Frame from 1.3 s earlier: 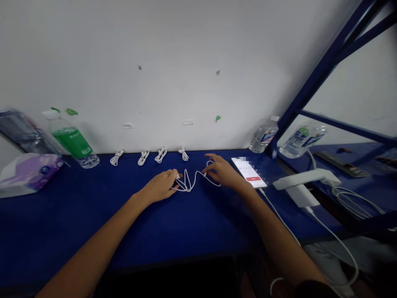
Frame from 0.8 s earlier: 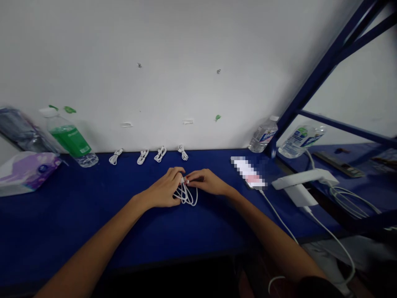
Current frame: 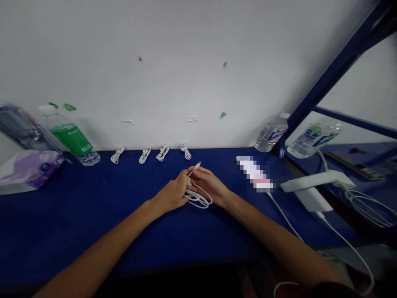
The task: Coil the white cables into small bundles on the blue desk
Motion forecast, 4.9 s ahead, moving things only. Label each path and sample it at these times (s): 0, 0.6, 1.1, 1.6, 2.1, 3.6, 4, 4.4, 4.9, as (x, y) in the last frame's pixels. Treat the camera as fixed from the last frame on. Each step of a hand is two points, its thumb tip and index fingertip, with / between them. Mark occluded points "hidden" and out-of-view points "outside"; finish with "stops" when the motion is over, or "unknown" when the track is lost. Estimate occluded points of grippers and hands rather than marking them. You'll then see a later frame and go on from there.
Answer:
white cable: (197, 195) (183, 174) (178, 173) (183, 169) (182, 173) (177, 179) (175, 185) (173, 190) (178, 181)
left hand: (190, 194)/(192, 181) (183, 179)/(180, 175) (186, 175)/(185, 176) (188, 179)/(185, 173) (173, 159)/(176, 166) (186, 176)/(183, 173) (192, 189)/(192, 188) (187, 175)/(188, 174) (191, 184)/(185, 171)
right hand: (192, 171)/(188, 171) (187, 179)/(182, 175) (185, 182)/(183, 178) (191, 173)/(191, 177) (190, 178)/(191, 185) (183, 192)/(181, 175) (175, 208)/(172, 176) (178, 205)/(173, 174) (179, 199)/(180, 195)

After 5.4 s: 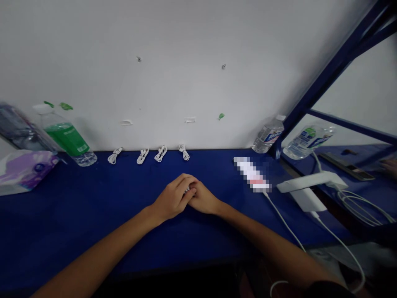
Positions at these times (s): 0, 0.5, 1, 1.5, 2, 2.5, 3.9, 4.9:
white cable: (187, 190) (184, 185) (211, 152) (213, 153) (198, 161) (181, 176) (185, 173) (185, 173)
left hand: (194, 189)/(200, 183) (182, 174)/(176, 183) (159, 155)/(159, 163) (175, 176)/(178, 171) (169, 174)/(168, 175) (181, 182)/(182, 185) (179, 177)/(178, 185) (184, 177)/(185, 187)
right hand: (186, 196)/(181, 196) (182, 182)/(183, 193) (213, 151)/(213, 162) (214, 151)/(213, 161) (200, 162)/(201, 171) (185, 177)/(186, 187) (188, 173)/(189, 183) (188, 176)/(188, 185)

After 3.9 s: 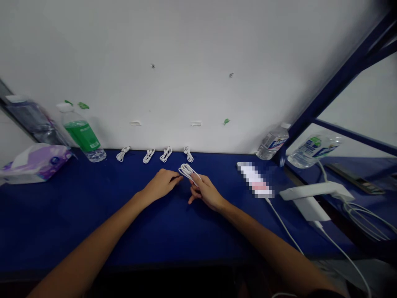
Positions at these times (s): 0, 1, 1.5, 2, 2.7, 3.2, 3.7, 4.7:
white cable: (189, 174) (189, 173) (186, 176) (183, 181) (184, 181) (187, 179) (188, 174) (194, 169)
left hand: (182, 178)/(181, 185) (188, 178)/(187, 187) (188, 176)/(189, 178) (185, 176)/(187, 173) (188, 180)/(184, 183) (187, 178)/(182, 190) (188, 185)/(181, 191) (191, 185)/(190, 175)
right hand: (192, 174)/(192, 184) (191, 177)/(191, 186) (189, 179)/(188, 188) (186, 185)/(186, 192) (187, 182)/(189, 192) (191, 178)/(190, 188) (190, 176)/(193, 185) (197, 169)/(194, 176)

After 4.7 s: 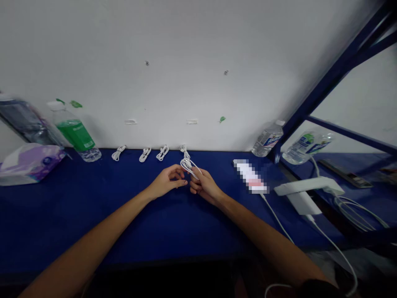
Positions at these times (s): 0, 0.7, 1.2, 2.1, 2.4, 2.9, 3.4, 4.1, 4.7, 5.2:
white cable: (190, 167) (181, 176) (179, 177) (184, 180) (182, 180) stops
left hand: (187, 183)/(186, 173) (186, 187)/(187, 173) (186, 181)/(184, 176) (186, 181)/(177, 179) (186, 182)/(179, 179) (187, 184)/(183, 179) stops
right hand: (193, 167)/(190, 174) (185, 176)/(178, 180) (183, 179)/(181, 185) (187, 173)/(183, 189) (186, 173)/(183, 189) (185, 176)/(183, 189) (186, 174)/(186, 188) (186, 174)/(186, 188) (187, 176)/(186, 179) (184, 177)/(184, 179)

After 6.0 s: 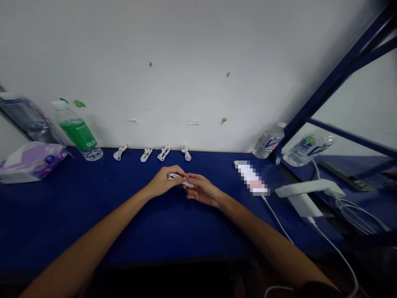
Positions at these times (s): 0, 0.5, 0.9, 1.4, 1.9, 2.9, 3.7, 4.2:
white cable: (181, 180) (179, 181) (181, 182) (181, 178) (189, 177) (185, 179) (186, 181) (190, 177)

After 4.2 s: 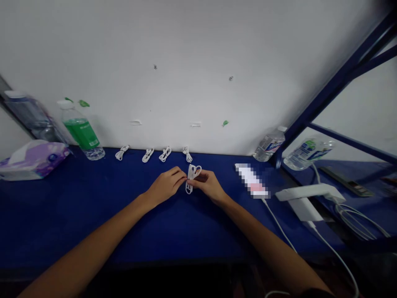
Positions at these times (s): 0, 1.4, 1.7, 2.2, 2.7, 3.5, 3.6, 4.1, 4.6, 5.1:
white cable: (192, 178) (188, 184) (188, 184) (188, 184) (188, 184) (206, 165) (207, 157) stops
bundled white cable: (187, 155) (187, 155) (187, 155) (187, 155) (187, 155) (187, 155) (187, 154) (193, 162) (192, 170) (193, 170)
left hand: (186, 178)/(189, 179) (174, 195)/(179, 182) (157, 209)/(160, 183) unknown
right hand: (189, 183)/(190, 179) (198, 195)/(200, 175) (205, 205)/(209, 179) (205, 205)/(209, 179) unknown

